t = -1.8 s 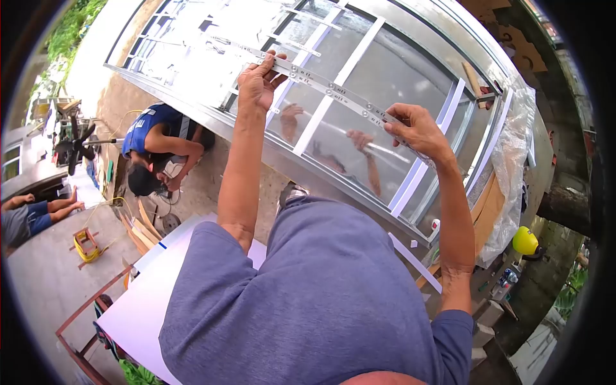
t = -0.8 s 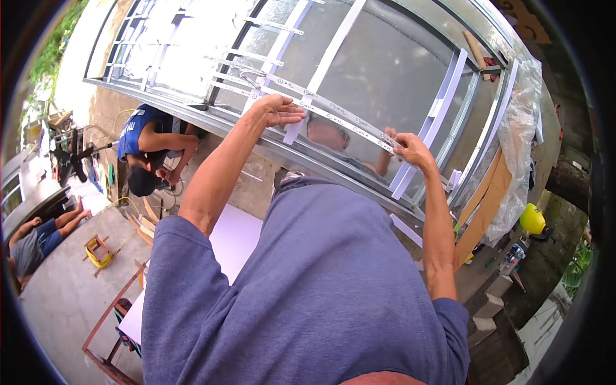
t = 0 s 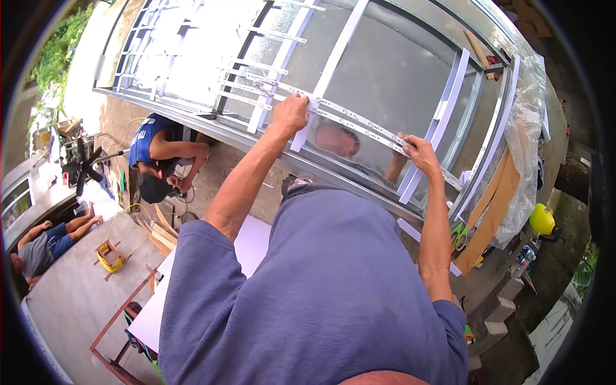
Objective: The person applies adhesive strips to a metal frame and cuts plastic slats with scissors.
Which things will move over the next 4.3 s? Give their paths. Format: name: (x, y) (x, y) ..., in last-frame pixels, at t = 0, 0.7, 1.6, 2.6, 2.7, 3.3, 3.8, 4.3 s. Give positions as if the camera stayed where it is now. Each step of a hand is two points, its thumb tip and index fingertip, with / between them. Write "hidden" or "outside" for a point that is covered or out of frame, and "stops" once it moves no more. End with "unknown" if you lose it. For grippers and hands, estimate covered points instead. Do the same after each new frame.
white LED strip with wires: (339, 121) (341, 117) (325, 116) (338, 128) (341, 129) (337, 128) (349, 120) (352, 124)
white LED strip with wires: (343, 111) (346, 109) (330, 106) (342, 114) (345, 116) (345, 101) (356, 93) (360, 99)
right hand: (405, 148)/(404, 142) (404, 137)/(403, 134) (409, 147)/(408, 148) (404, 144)/(401, 146) (402, 145)/(399, 146) (412, 134)/(408, 133) (414, 124)/(411, 123) (409, 123)/(405, 121)

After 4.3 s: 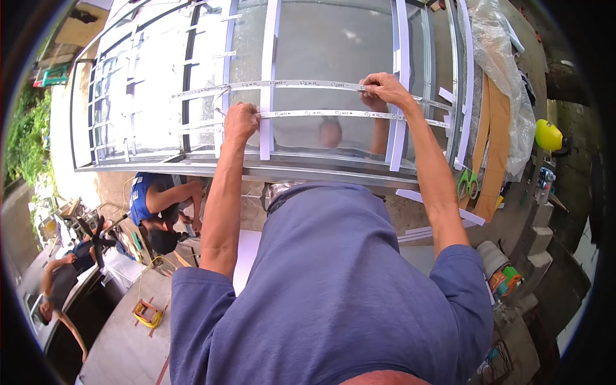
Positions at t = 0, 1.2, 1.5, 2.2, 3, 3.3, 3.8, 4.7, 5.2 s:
white LED strip with wires: (310, 113) (307, 103) (302, 103) (295, 98) (298, 116) (307, 117) (307, 116) (293, 122) (290, 107)
white LED strip with wires: (308, 85) (306, 83) (298, 82) (283, 71) (295, 91) (312, 95) (312, 95) (277, 90) (281, 94)
left hand: (258, 116)/(254, 112) (270, 87)/(271, 71) (268, 84)/(271, 79) (254, 67)/(256, 67) (237, 91)/(238, 78) (264, 105)/(268, 91) (277, 116)/(285, 103) (293, 134)/(293, 125) (223, 74)/(226, 80)
right hand: (367, 87)/(363, 88) (356, 108)/(354, 103) (353, 109)/(347, 103) (340, 112)/(333, 102) (307, 121)/(300, 113) (325, 114)/(328, 109) (365, 107)/(361, 103) (360, 90)/(352, 83) (269, 96)/(273, 91)

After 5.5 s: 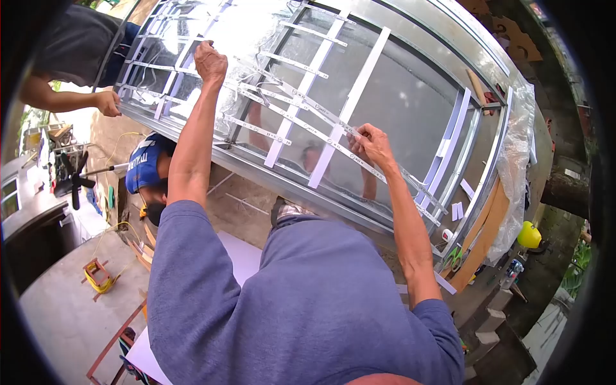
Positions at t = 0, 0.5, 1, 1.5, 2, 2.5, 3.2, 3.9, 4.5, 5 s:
white LED strip with wires: (333, 143) (333, 143) (333, 143) (335, 133) (332, 138) (331, 148) (330, 153) (327, 155) (337, 161) (334, 161)
left hand: (214, 49)/(209, 41) (250, 71)/(248, 72) (237, 70)/(236, 67) (269, 123)/(274, 99) (275, 126)/(281, 108) (264, 122)/(278, 122) (266, 121)/(279, 120) (269, 125)/(278, 126) (270, 122)/(278, 123) (262, 121)/(267, 121)
right hand: (356, 135)/(356, 134) (381, 151)/(377, 149) (380, 146)/(376, 144) (356, 122)/(352, 119) (359, 122)/(359, 119) (363, 127)/(365, 120) (367, 175)/(366, 167) (367, 174)/(367, 170) (435, 201)/(435, 199) (422, 211)/(425, 204)

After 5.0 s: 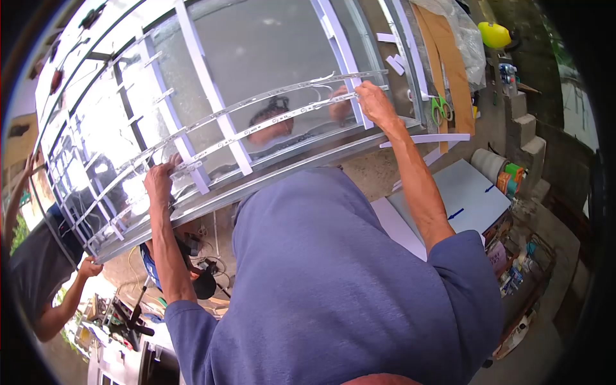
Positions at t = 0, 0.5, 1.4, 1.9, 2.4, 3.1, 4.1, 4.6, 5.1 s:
white LED strip with wires: (260, 126) (240, 135) (253, 130) (258, 127) (256, 129) (238, 130) (234, 134) (245, 131) (241, 136)
left hand: (169, 170)/(173, 166) (171, 169)/(177, 161) (170, 169)/(175, 164) (171, 169)/(175, 163) (166, 171)/(169, 166) (174, 176)/(175, 172) (176, 175)/(175, 167) (178, 163)/(179, 157) (180, 163)/(179, 159)
right hand: (359, 99)/(356, 90) (358, 99)/(351, 90) (353, 106)/(351, 101) (335, 123)/(336, 114) (339, 116)/(340, 104) (345, 113)/(349, 99) stops

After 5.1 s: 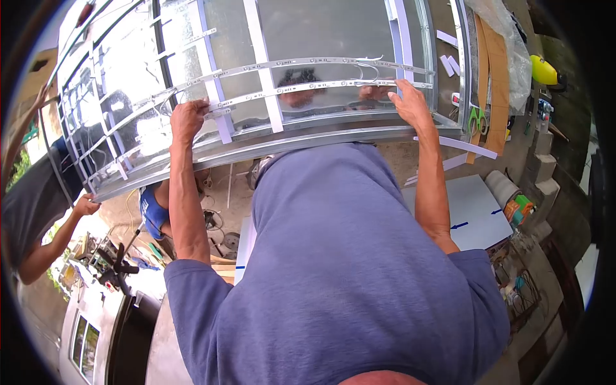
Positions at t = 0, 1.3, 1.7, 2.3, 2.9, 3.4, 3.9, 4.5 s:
white LED strip with wires: (279, 91) (293, 89) (275, 93) (274, 92) (277, 89) stops
white LED strip with wires: (269, 65) (269, 65) (267, 66) (267, 57) (266, 54) (271, 53) (264, 53) (262, 52)
right hand: (392, 93)/(396, 81) (396, 94)/(391, 84) (379, 70)/(378, 59) (310, 51)/(300, 49) (305, 42)/(303, 42) stops

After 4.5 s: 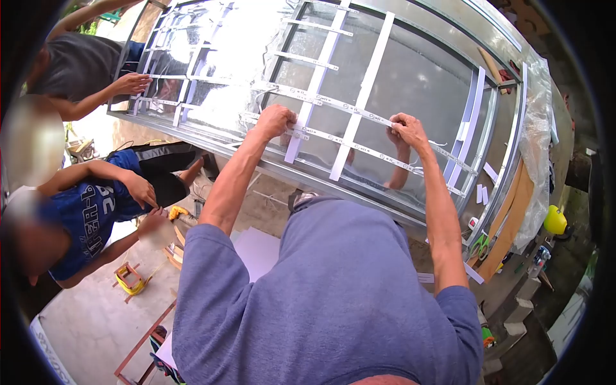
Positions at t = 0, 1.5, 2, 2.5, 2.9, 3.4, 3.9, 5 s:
white LED strip with wires: (346, 143) (397, 153) stops
white LED strip with wires: (354, 110) (396, 126) stops
wide brown cardboard-colored strip: (513, 219) (513, 219) (513, 219) (513, 219) (513, 219) (513, 219) (510, 215) (503, 210)
left hand: (288, 122)/(293, 121) (321, 151)/(317, 143) (323, 149)/(315, 144) (408, 264)/(408, 258) (452, 267)/(454, 252) (465, 260)/(470, 240) (470, 269)/(472, 260) (481, 266)/(486, 259)
right hand: (395, 124)/(392, 123) (498, 358)/(503, 333) (440, 356)/(448, 348) (471, 288)/(475, 286) (477, 256)/(491, 255) (476, 246)/(481, 243) (506, 257)/(510, 257) (501, 260)/(500, 251)

